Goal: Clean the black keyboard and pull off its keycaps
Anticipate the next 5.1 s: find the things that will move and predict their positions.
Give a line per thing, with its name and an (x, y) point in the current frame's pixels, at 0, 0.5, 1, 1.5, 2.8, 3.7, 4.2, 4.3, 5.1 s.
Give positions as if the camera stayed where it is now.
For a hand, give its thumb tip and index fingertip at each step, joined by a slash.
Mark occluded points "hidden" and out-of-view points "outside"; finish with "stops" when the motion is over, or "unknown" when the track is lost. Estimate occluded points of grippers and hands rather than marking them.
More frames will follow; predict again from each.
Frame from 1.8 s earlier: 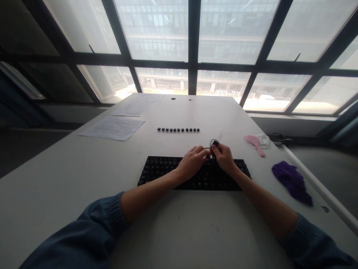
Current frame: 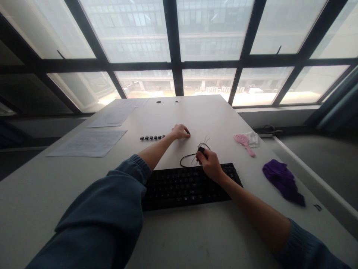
wire keycap puller: (201, 150) (202, 150) (202, 153) (201, 155) (199, 159) (203, 155) (205, 153) (206, 152) (208, 149)
black keycap: hidden hidden hidden hidden hidden (200, 165) (201, 164) (198, 161) (195, 148)
left hand: (190, 136)/(189, 133) (191, 136)/(190, 126) (191, 167)/(196, 162) (191, 169)/(199, 164) (198, 169)/(198, 167) (199, 165)/(200, 162) (198, 166)/(201, 161) (199, 166)/(201, 159) (196, 151)/(198, 149)
right hand: (197, 152)/(197, 159) (198, 151)/(198, 158) (198, 156)/(200, 162) (198, 158)/(200, 164) (197, 162)/(201, 168) (201, 157)/(203, 163) (202, 155)/(203, 161) (202, 154)/(203, 160) (204, 150)/(204, 158)

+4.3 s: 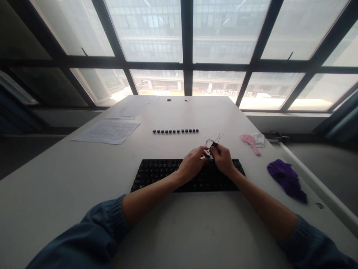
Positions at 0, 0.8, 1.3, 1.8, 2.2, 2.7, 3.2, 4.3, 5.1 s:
wire keycap puller: (215, 146) (216, 144) (215, 143) (215, 144) (215, 143) (207, 143) (205, 143) (198, 150) (199, 151)
black keyboard: (190, 175) (190, 175) (190, 175) (190, 175) (190, 175) (180, 174) (174, 173) stops
black keycap: (206, 154) (205, 141) (202, 128) stops
left hand: (207, 158)/(210, 152) (206, 144)/(207, 142) (203, 128)/(204, 127) (201, 131)/(203, 127) (204, 131)/(205, 127) (194, 172)/(198, 168) (193, 161)/(195, 162) (193, 161)/(196, 160) (198, 160)/(199, 159)
right hand: (211, 147)/(211, 153) (212, 144)/(211, 151) (211, 144)/(211, 151) (211, 145)/(210, 151) (211, 145)/(210, 151) (202, 145)/(202, 151) (201, 145)/(201, 151) (197, 152)/(199, 157) (197, 152)/(199, 159)

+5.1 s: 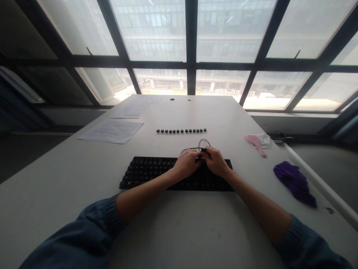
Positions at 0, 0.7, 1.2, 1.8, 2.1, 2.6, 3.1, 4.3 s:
wire keycap puller: (204, 151) (202, 151) (203, 152) (206, 149) (206, 148) (211, 145) stops
black keycap: hidden hidden hidden (202, 157) (202, 157) (203, 154) (200, 137) (208, 128)
left hand: (203, 161)/(203, 159) (202, 159)/(203, 159) (202, 159)/(204, 159) (202, 157)/(203, 156) (202, 158)/(204, 156) (202, 158)/(206, 155) (202, 138)/(203, 138) (209, 130)/(210, 128)
right hand: (202, 152)/(204, 159) (201, 154)/(204, 159) (202, 154)/(203, 159) (204, 150)/(204, 156) (204, 150)/(205, 155) (208, 146)/(207, 152) stops

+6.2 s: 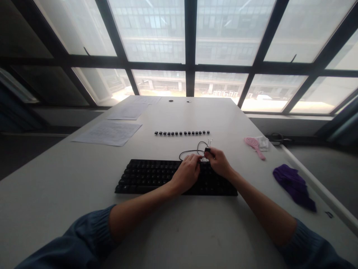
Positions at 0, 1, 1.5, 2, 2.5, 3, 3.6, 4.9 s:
black keycap: hidden hidden hidden hidden (205, 159) (205, 158) (205, 156) (212, 128)
left hand: (198, 164)/(204, 160) (198, 164)/(204, 159) (202, 166)/(205, 159) (204, 163)/(205, 163) (206, 162)/(206, 158) (203, 161)/(206, 156) (203, 162)/(209, 158) (213, 128)/(215, 127)

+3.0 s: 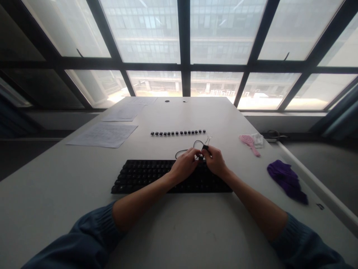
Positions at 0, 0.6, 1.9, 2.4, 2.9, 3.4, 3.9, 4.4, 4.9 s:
wire keycap puller: (205, 147) (206, 146) (203, 147) (202, 146) (203, 146) (211, 143) (214, 144) (208, 149) (207, 149)
black keycap: (200, 157) (201, 155) (208, 127) (208, 129) stops
left hand: (198, 160)/(201, 155) (198, 160)/(204, 156) (209, 127)/(210, 126) (208, 131)/(210, 129) (201, 131)/(203, 128) (195, 158)/(202, 155) (195, 160)/(201, 155) (196, 160)/(202, 157) (196, 160)/(203, 158)
right hand: (203, 150)/(204, 156) (204, 148)/(204, 154) (202, 149)/(205, 155) (201, 149)/(203, 154) (202, 148)/(204, 154) (207, 143)/(206, 150) (210, 145)/(209, 152) (205, 151)/(206, 157) (204, 151)/(206, 157)

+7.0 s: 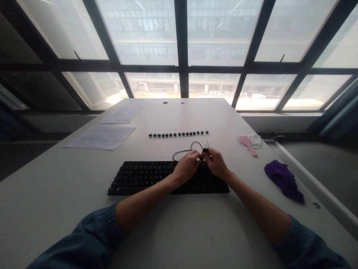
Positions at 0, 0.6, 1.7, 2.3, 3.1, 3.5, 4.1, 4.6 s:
wire keycap puller: (205, 151) (209, 147) (208, 147) (208, 148) (206, 146) (206, 146) (206, 147) (211, 145)
black keycap: (202, 159) (202, 158) (203, 158) (200, 156) (213, 127) (212, 132) stops
left hand: (202, 160)/(204, 158) (201, 161)/(202, 155) (201, 161)/(205, 159) (200, 157)/(201, 155) (213, 129)/(214, 127) (212, 132)/(215, 127) (197, 123)/(198, 121) (139, 153)/(140, 152)

